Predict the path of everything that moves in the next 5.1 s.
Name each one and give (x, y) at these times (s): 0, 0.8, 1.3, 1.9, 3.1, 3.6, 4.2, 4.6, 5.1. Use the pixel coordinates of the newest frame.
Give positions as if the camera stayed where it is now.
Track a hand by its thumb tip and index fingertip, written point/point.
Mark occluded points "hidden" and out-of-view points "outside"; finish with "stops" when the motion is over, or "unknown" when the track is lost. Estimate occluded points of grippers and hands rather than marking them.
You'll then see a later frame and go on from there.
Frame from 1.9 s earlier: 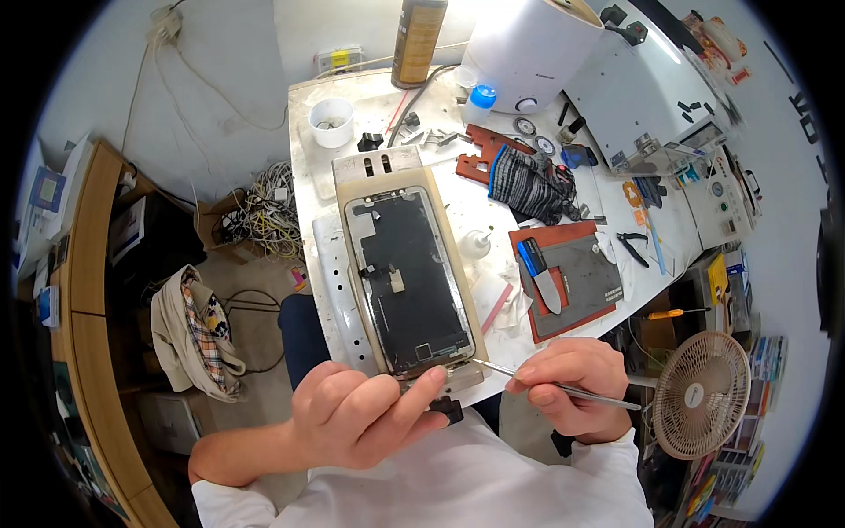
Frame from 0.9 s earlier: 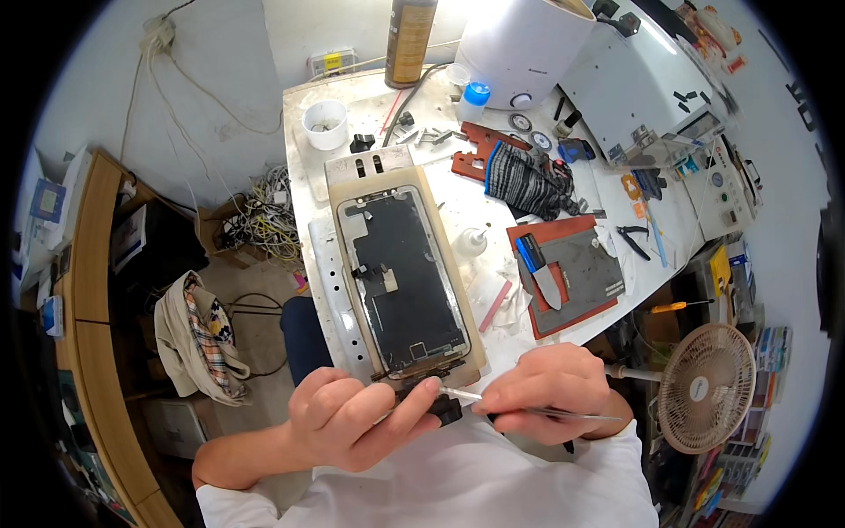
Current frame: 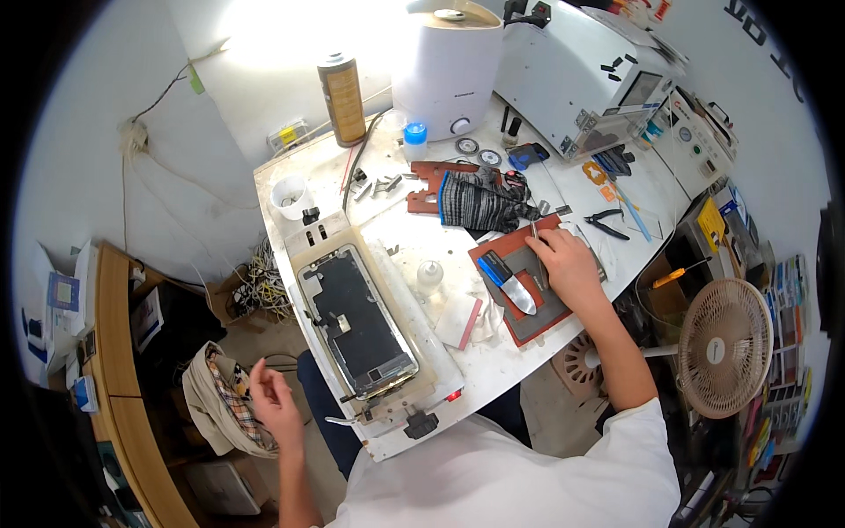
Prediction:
small clear dropper bottle: (429, 275) (584, 180) stops
gray knit glove with blue cuff: (481, 202) (481, 202) (481, 202) (481, 202) (542, 136) (649, 291) (538, 431) (543, 428) (575, 428)
left hand: (276, 378)/(265, 360) (325, 397)/(307, 385) (328, 424)/(312, 413) (329, 418)/(307, 406) (357, 449)/(352, 439) (513, 427)/(527, 410) (533, 437)/(537, 429) (518, 399)/(539, 399) (565, 395)/(586, 377)
right hand: (547, 255)/(535, 231) (572, 187)/(589, 173) (504, 204)/(509, 193) (533, 172)/(536, 172) (573, 107)/(559, 108) (650, 219)/(621, 229) (551, 421)/(552, 410) (510, 464)/(515, 456) (513, 490)/(525, 486)

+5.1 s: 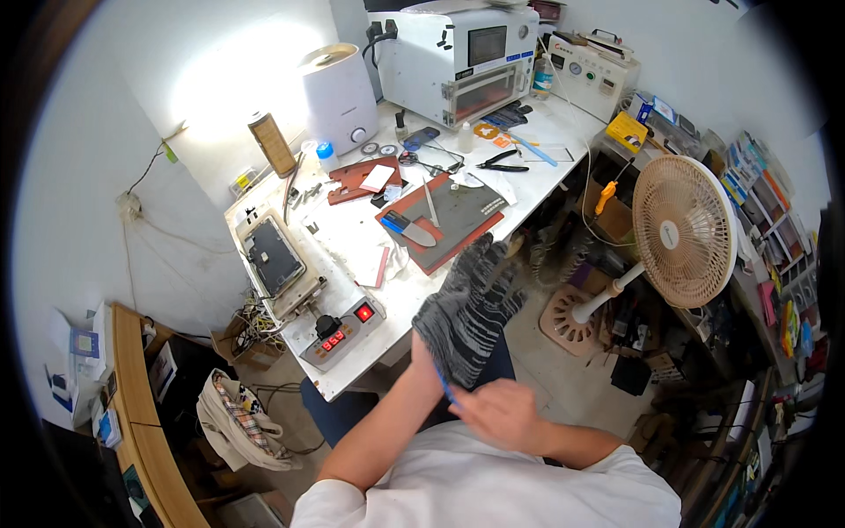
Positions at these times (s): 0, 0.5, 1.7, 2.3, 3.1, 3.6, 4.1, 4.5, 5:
black and red wire spool: (408, 158) (408, 158) (413, 162) (392, 131) (261, 153) (245, 177) (250, 240) (241, 250) (325, 150)
left hand: (461, 293)/(484, 276) (336, 347)/(328, 329) (328, 416)/(316, 409) (325, 406)/(313, 398) (219, 335)/(205, 322) (216, 264)/(211, 251) (242, 259)/(244, 249) (231, 260)/(226, 246) (219, 311)/(212, 306)
right hand: (455, 410)/(452, 394) (444, 394)/(434, 386) (416, 173)/(417, 162) (399, 125)/(396, 134) (267, 152)/(269, 151) (251, 182)/(245, 172) (251, 201)/(227, 196) (245, 212)/(223, 194) (325, 170)/(340, 146)

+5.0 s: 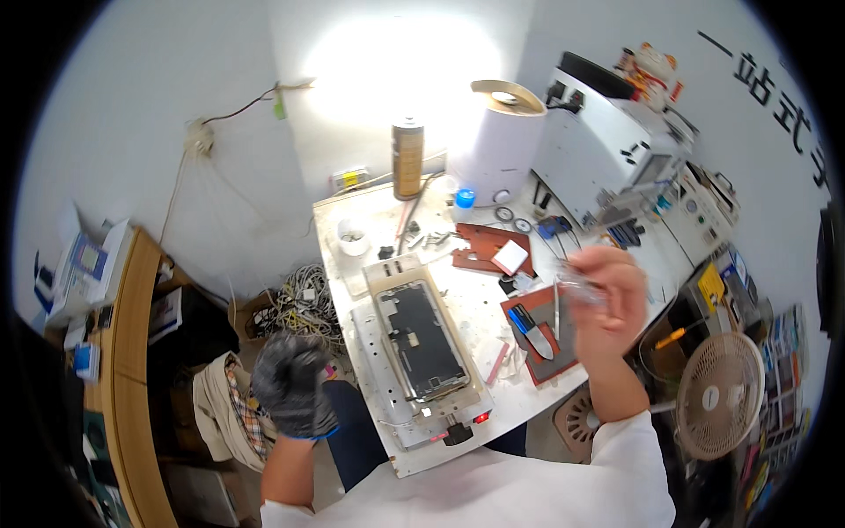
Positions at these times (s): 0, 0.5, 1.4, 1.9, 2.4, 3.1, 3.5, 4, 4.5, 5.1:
black and red wire spool: (581, 288) (580, 411) (423, 527) outside hidden hidden hidden hidden hidden hidden
left hand: (305, 357)/(297, 348) (269, 434)/(275, 432) outside/(407, 525) outside outside (484, 457)/(478, 435) (576, 440)/(574, 423) (624, 454)/(613, 441) (647, 439)/(630, 432) (746, 378)/(730, 366)
right hand: (561, 302)/(582, 279) (576, 411)/(582, 401) outside/(432, 525) outside outside (568, 473)/(575, 457) (569, 500)/(568, 488) (734, 480)/(728, 482) (762, 385)/(763, 387) (789, 382)/(786, 374)

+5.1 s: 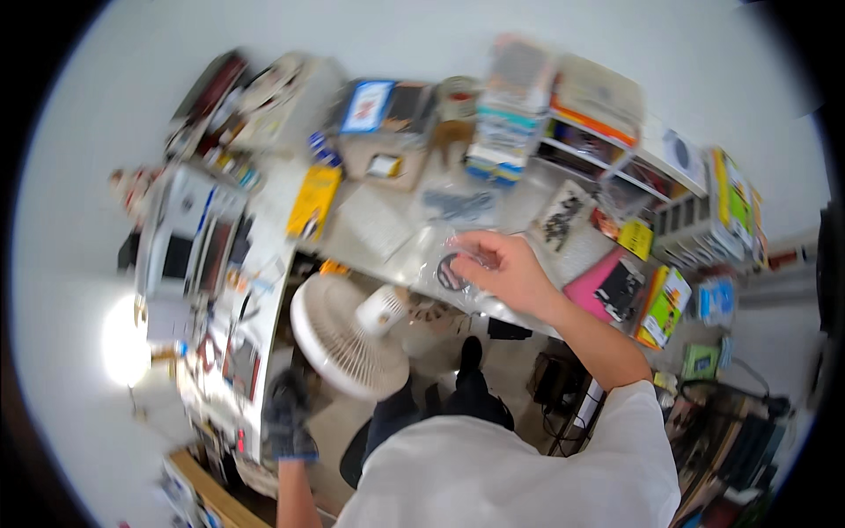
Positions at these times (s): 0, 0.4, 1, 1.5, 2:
wire spool in clear plastic bag: (453, 271) (325, 404) (237, 437) (253, 341) (264, 309)
left hand: (293, 367)/(291, 350) (306, 411)/(300, 394) (236, 453)/(232, 451) (238, 416)/(244, 413) (257, 326)/(265, 326)
right hand: (457, 265)/(446, 250) (313, 411)/(307, 399) (224, 421)/(234, 430) (241, 325)/(247, 326) (261, 308)/(263, 295)

